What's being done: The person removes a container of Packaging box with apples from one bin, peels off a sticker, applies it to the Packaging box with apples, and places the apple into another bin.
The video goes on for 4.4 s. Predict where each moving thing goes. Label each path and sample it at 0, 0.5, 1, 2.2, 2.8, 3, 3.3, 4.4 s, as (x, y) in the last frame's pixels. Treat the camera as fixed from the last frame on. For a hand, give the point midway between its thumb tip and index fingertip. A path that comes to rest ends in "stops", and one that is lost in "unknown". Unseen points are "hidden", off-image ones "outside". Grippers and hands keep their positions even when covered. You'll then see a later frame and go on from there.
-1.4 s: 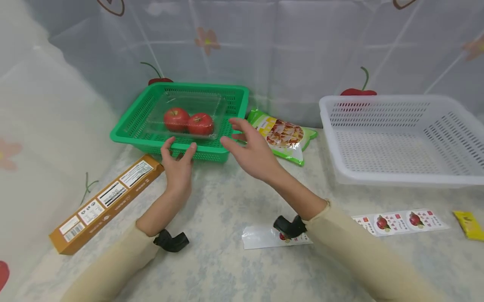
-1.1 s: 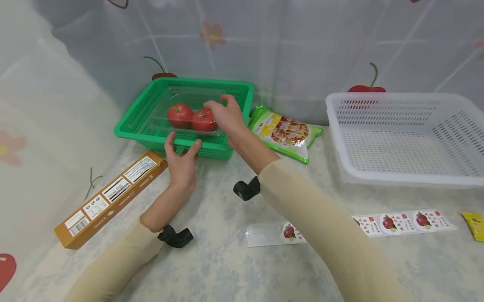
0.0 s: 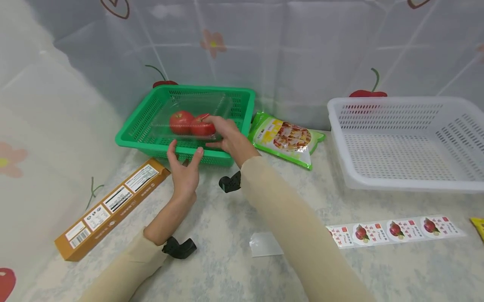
clear plastic box with two apples: (190, 117) (188, 111) (210, 104) (290, 182) (287, 198) (285, 187) (285, 183) (282, 179)
right hand: (211, 121) (214, 116) (243, 111) (341, 198) (335, 210) (329, 202) (328, 196) (332, 192)

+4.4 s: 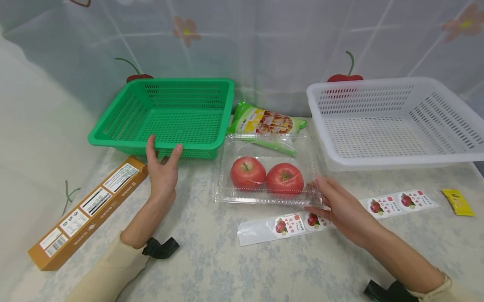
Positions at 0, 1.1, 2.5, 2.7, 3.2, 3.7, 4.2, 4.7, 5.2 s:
apple label sticker: (288, 225) (288, 225) (292, 224) (297, 223) (307, 222) (313, 226) (306, 211) (278, 173) (262, 165)
left hand: (167, 139) (255, 231) (253, 233) (253, 233) (253, 233) (252, 233) (253, 230) (233, 183) (232, 176)
right hand: (315, 179) (275, 229) (288, 231) (294, 230) (310, 231) (315, 229) (313, 204) (288, 164) (268, 159)

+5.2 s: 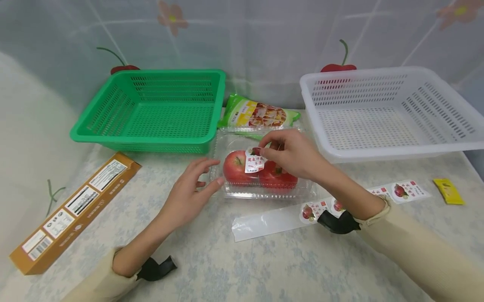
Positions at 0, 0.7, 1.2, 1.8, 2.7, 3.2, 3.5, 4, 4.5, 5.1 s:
right hand: (261, 153) (262, 157) (262, 166) (257, 160) (258, 159) (261, 155) (257, 159) (251, 158) (264, 159) (322, 145)

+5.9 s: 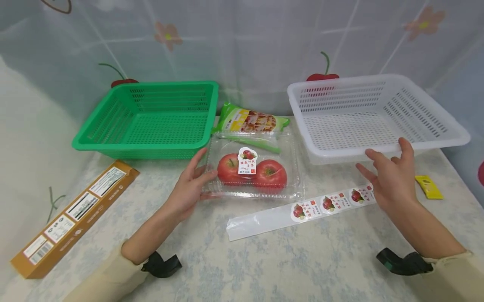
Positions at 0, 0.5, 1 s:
clear plastic box with two apples: (253, 165) (256, 168) (273, 146)
apple label sticker: (247, 161) (246, 164) (258, 143)
right hand: (386, 141) (374, 136) (374, 134)

